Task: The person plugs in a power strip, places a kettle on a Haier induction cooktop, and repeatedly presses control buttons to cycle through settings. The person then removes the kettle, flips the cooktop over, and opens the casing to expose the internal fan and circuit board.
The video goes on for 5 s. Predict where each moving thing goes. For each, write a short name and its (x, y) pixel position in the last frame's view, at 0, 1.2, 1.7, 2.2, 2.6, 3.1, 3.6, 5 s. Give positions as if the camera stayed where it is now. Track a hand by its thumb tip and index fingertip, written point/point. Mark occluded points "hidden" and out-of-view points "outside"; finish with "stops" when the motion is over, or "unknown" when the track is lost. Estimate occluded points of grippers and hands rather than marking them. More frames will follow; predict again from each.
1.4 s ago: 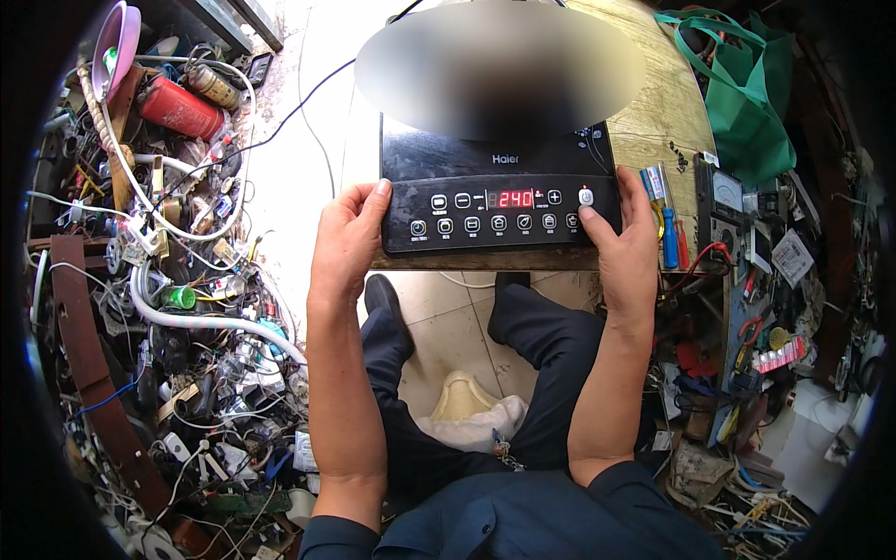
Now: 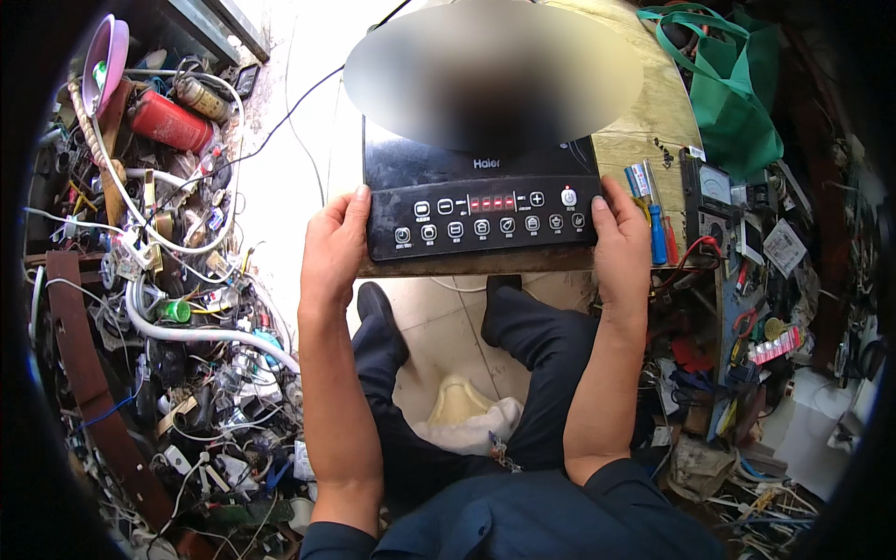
metal kettle with black handle: (490, 77) (484, 51) (473, 42) (467, 54) (474, 75) stops
left hand: (364, 187)/(383, 200) (372, 184)/(389, 196) (380, 182)/(390, 194) (380, 179)/(391, 193) (372, 177)/(390, 188) (358, 175)/(382, 191) (340, 173)/(364, 188) (365, 171)/(390, 188)
right hand: (595, 199)/(602, 177) (551, 14)/(551, 17) outside outside outside (592, 180)/(590, 171) (577, 174)/(572, 170) (617, 193)/(625, 179)

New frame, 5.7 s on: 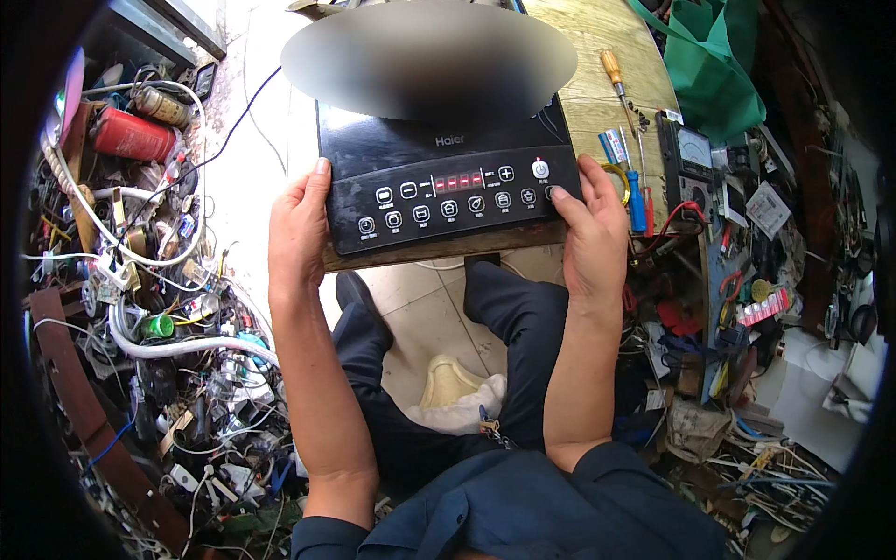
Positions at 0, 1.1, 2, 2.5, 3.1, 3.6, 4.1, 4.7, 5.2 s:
right hand: (557, 190)/(578, 157) (539, 187)/(582, 152) (540, 187)/(579, 151) (542, 188)/(579, 151) (541, 188)/(578, 152) (543, 187)/(579, 151) (544, 188)/(578, 152) (526, 194)/(590, 148) (514, 194)/(582, 135)

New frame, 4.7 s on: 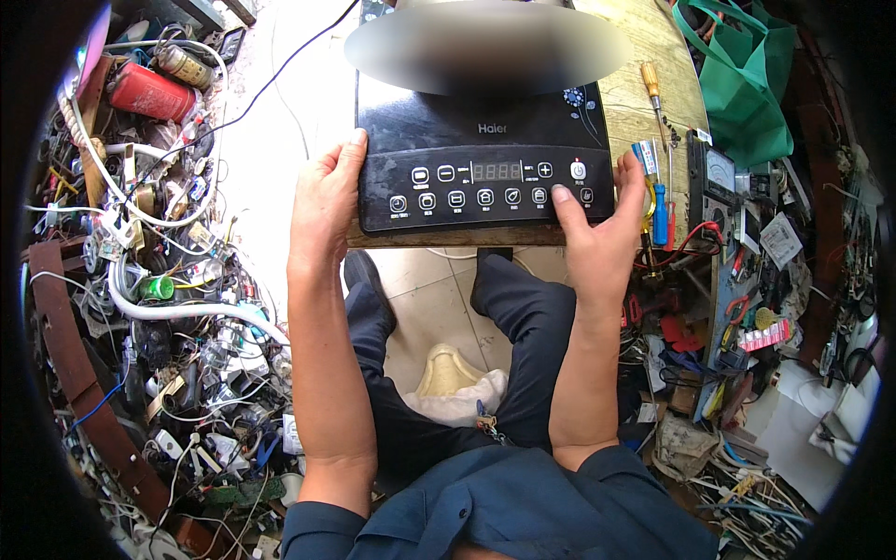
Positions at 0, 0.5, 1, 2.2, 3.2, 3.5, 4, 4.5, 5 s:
right hand: (558, 192)/(625, 156) (547, 191)/(619, 141) (546, 193)/(618, 147) (481, 255)/(494, 204) (436, 261)/(432, 199) (424, 265)/(411, 206) (436, 260)/(428, 204) (444, 234)/(434, 204) (554, 233)/(594, 173)

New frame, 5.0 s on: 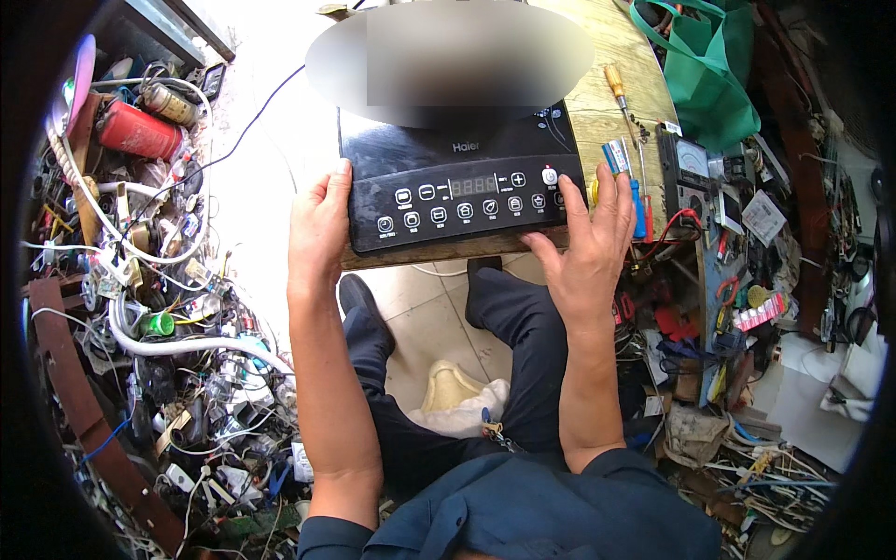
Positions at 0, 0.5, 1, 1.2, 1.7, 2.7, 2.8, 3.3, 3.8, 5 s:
black Haier induction cooktop: (459, 137) (458, 137) (458, 136) (459, 138) (452, 137) (439, 120) (435, 116) (447, 128) (453, 125) (446, 130)
left hand: (344, 162)/(366, 173) (344, 163)/(367, 173) (342, 163)/(366, 175) (343, 162)/(367, 175) (332, 163)/(362, 173) (342, 218)/(338, 229) (328, 219)/(328, 228) (341, 117)/(347, 135) (358, 113)/(357, 144) (338, 120)/(353, 142)
right hand: (535, 238)/(565, 177) (550, 232)/(554, 173) (547, 232)/(554, 175) (545, 234)/(554, 176) (561, 116)/(575, 117) (521, 117)/(535, 129) (516, 120)/(523, 131) (525, 97)/(524, 126) (544, 96)/(551, 130) (575, 162)/(555, 177)

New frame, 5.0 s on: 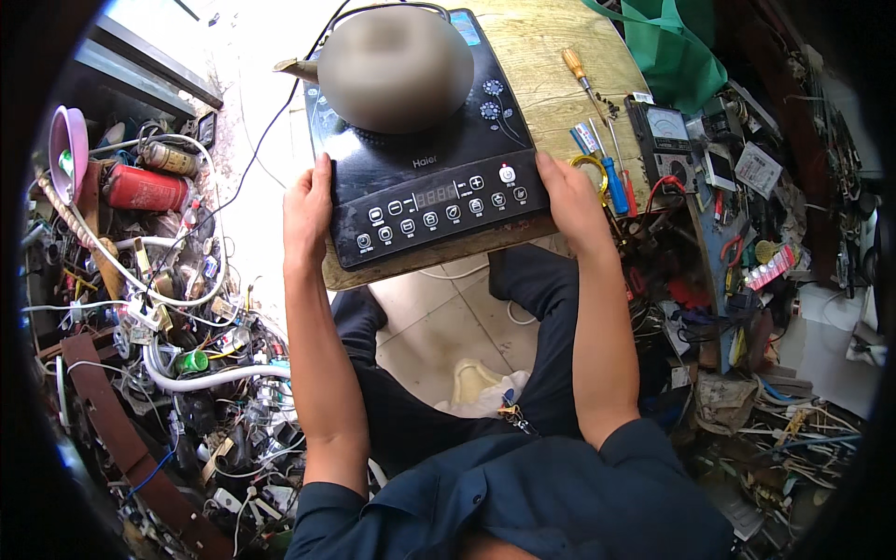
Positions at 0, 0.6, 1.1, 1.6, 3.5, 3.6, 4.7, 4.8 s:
right hand: (542, 154)/(528, 170) (533, 189)/(529, 177) (514, 171)/(529, 143) (516, 168)/(536, 142) (502, 236)/(514, 201) (503, 238)/(514, 202) (535, 225)/(529, 195) (536, 224)/(529, 194)

